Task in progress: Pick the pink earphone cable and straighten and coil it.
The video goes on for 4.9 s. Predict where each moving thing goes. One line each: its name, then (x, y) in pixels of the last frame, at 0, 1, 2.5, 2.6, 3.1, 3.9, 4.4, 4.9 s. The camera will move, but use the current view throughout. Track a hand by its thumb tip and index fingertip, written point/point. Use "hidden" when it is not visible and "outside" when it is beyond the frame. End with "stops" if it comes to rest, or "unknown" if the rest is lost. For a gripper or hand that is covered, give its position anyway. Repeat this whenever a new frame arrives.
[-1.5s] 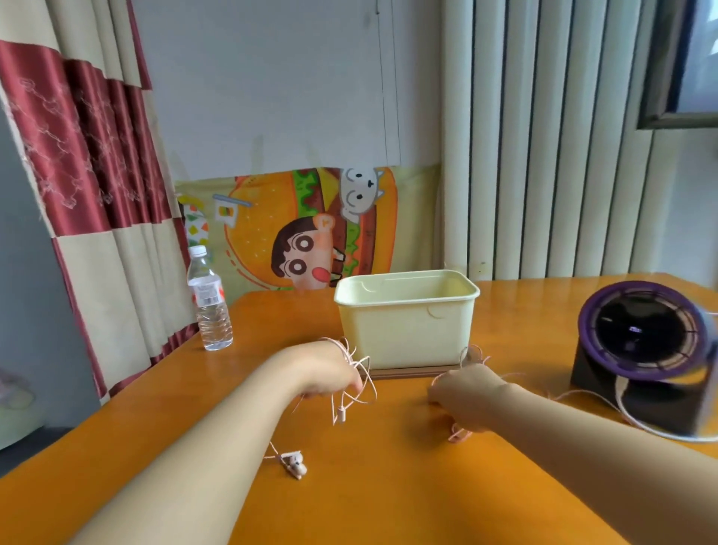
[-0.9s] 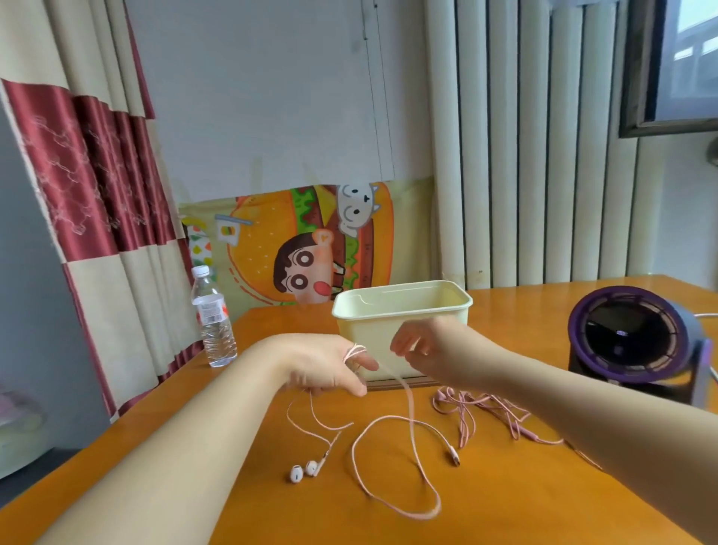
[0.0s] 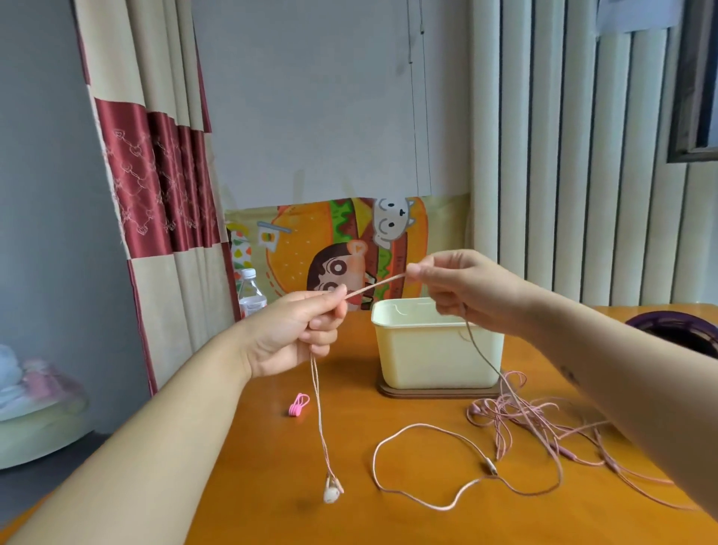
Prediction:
pale pink earphone cable: (376, 285) (382, 349) (391, 377) (392, 372) (386, 365) (389, 380) (391, 373) (373, 370)
left hand: (349, 289)/(343, 314) (369, 279)/(379, 291) (391, 358)/(409, 364) (394, 358)/(411, 367) (381, 337)/(397, 336) (394, 356)/(415, 375) (390, 351)/(409, 354) (367, 345)/(379, 343)
right hand: (407, 272)/(414, 288) (435, 304)/(413, 303) (389, 326)/(389, 347) (390, 322)/(390, 343) (391, 352)/(403, 376) (390, 366)/(403, 370) (388, 347)/(399, 361) (401, 382)/(417, 389)

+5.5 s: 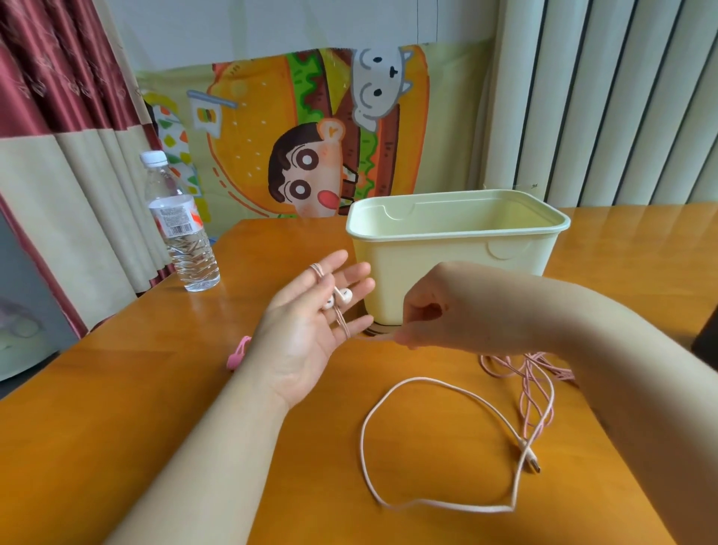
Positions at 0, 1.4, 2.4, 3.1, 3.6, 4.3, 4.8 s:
pale pink earphone cable: (340, 309) (325, 311) (355, 300) (393, 339) (324, 293) (376, 325) (345, 306)
left hand: (336, 273)/(354, 249) (295, 269)/(310, 257) (337, 256)/(371, 258) (393, 286)/(428, 311) (297, 249)/(325, 238) (369, 272)/(412, 278) (334, 264)/(370, 273)
right hand: (383, 330)/(406, 346) (397, 413)/(414, 414) (369, 297)/(385, 331) (403, 238)/(405, 272) (360, 348)/(342, 362) (380, 269)/(396, 306) (368, 301)/(387, 337)

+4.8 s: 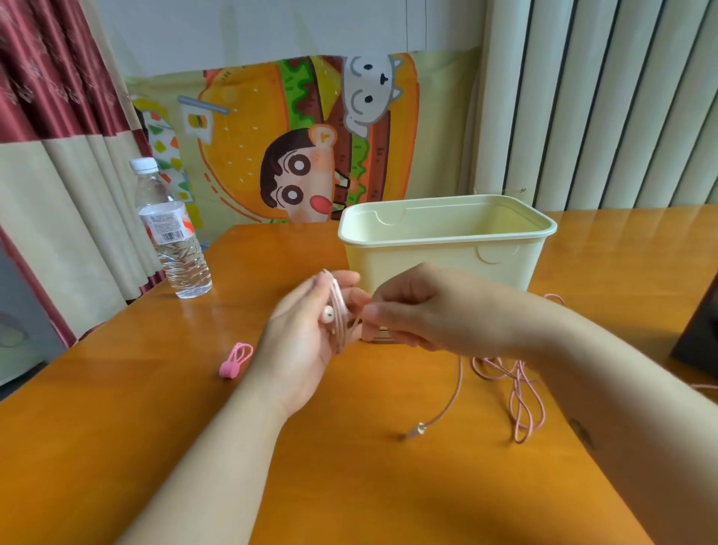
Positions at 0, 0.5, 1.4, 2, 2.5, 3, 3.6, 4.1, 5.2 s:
pale pink earphone cable: (338, 312) (358, 324) (350, 326) (372, 338) (375, 331) (372, 334) (369, 324) (371, 341) (369, 377)
left hand: (326, 271)/(363, 279) (352, 274)/(393, 275) (350, 283)/(388, 297) (384, 307)/(397, 341) (356, 281)/(366, 311) (354, 277)/(378, 305) (350, 274)/(361, 299) (364, 287)/(393, 295) (413, 367)/(420, 369)
right hand: (360, 307)/(379, 342) (365, 282)/(382, 326) (355, 327)/(355, 325) (360, 349)/(351, 319) (348, 322)/(353, 291) (356, 309)/(367, 304) (354, 308)/(362, 301) (367, 311)/(372, 306) (372, 352)/(368, 349)

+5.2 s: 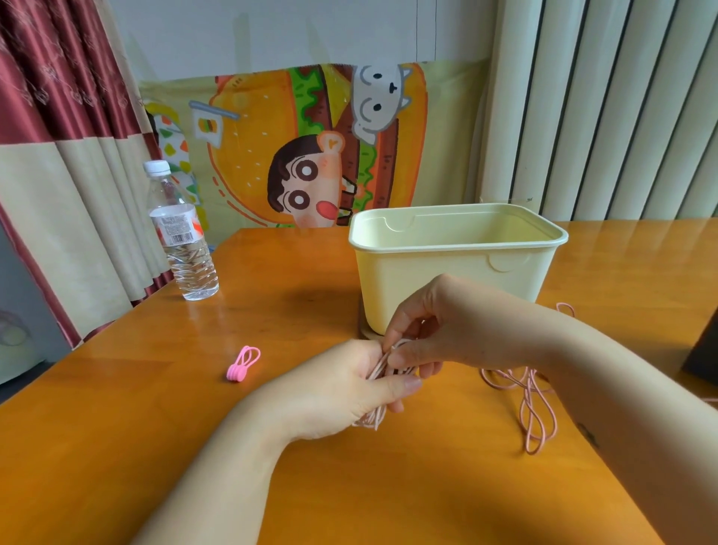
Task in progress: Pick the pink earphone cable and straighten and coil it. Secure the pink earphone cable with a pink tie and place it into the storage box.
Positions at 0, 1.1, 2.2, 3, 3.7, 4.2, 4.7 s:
pale pink earphone cable: (381, 384) (213, 329) (227, 333) (229, 335) (433, 311) (423, 348) (429, 349)
pink magnetic cable tie: (241, 363) (236, 367) (242, 368) (275, 353) (461, 335) (445, 344) (446, 355)
pink magnetic cable tie: (241, 370) (241, 370) (238, 376) (257, 386) stops
left hand: (426, 375)/(433, 378) (215, 323)/(231, 344) (230, 332)/(238, 350) (235, 330)/(247, 357) (444, 307)/(462, 340) (437, 337)/(461, 353) (442, 343)/(460, 342)
right hand: (385, 359)/(381, 356) (236, 384)/(243, 360) (235, 373)/(241, 363) (278, 355)/(277, 354) (457, 341)/(442, 326) (443, 356)/(432, 335) (435, 365)/(434, 347)

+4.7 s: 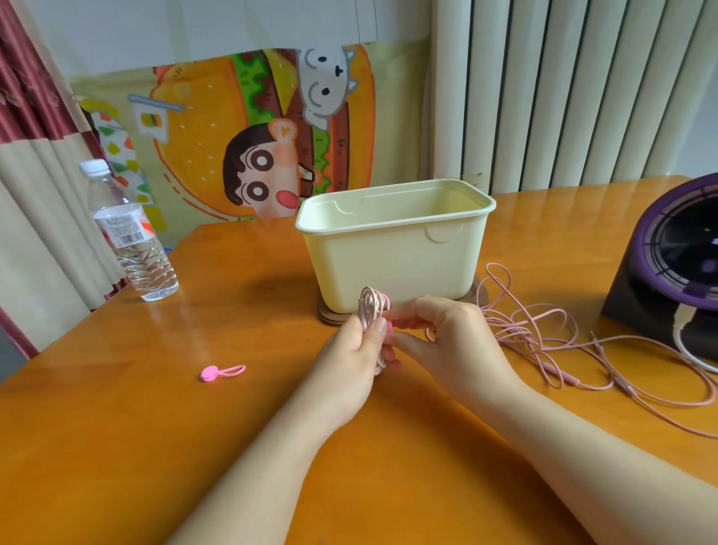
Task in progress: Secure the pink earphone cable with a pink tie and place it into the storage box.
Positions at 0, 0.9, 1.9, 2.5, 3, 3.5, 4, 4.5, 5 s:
pale pink earphone cable: (372, 317) (348, 314) (375, 354) (385, 367) (359, 352) (372, 338) (363, 359) (398, 377) (392, 329)
pink magnetic cable tie: (387, 320) (388, 298) (383, 330) (395, 364) (367, 356) (373, 354) (385, 347) (409, 363) (403, 321)
left hand: (383, 310)/(400, 308) (362, 301)/(377, 316) (380, 325)/(407, 348) (406, 355)/(405, 372) (376, 333)/(385, 354) (376, 319)/(378, 337) (387, 333)/(392, 345) (424, 387)/(412, 375) (396, 334)/(411, 317)
right hand: (379, 331)/(377, 315) (410, 312)/(402, 302) (382, 333)/(379, 332) (413, 331)/(395, 311) (376, 350)/(380, 377) (379, 347)/(377, 361) (386, 326)/(385, 329) (394, 360)/(406, 369) (420, 313)/(398, 321)

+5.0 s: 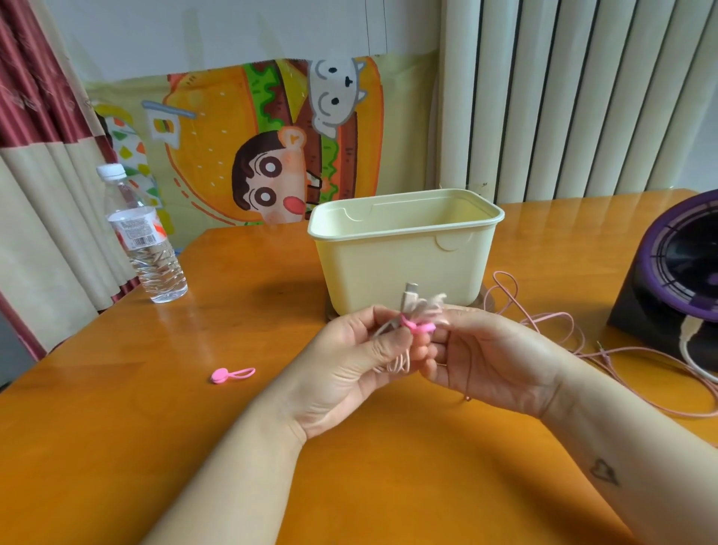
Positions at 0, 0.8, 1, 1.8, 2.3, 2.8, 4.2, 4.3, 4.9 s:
pale pink earphone cable: (406, 335) (388, 322) (385, 318) (388, 336) (395, 339) (387, 337) (400, 353) (399, 355) (387, 360)
pink magnetic cable tie: (417, 327) (394, 313) (387, 308) (404, 324) (414, 324) (406, 330) (413, 360) (408, 363) (394, 364)
left hand: (411, 340)/(423, 324) (396, 305)/(417, 308) (390, 299)/(409, 302) (399, 326)/(416, 329) (420, 315)/(422, 320) (386, 294)/(406, 308) (416, 332)/(434, 342) (415, 337)/(432, 348) (400, 353)/(403, 348)
right hand: (435, 319)/(412, 327) (404, 325)/(407, 322) (406, 319)/(401, 322) (403, 320)/(391, 311) (403, 329)/(403, 323) (395, 335)/(398, 333) (416, 319)/(403, 294) (408, 349)/(388, 305) (410, 345)/(402, 340)

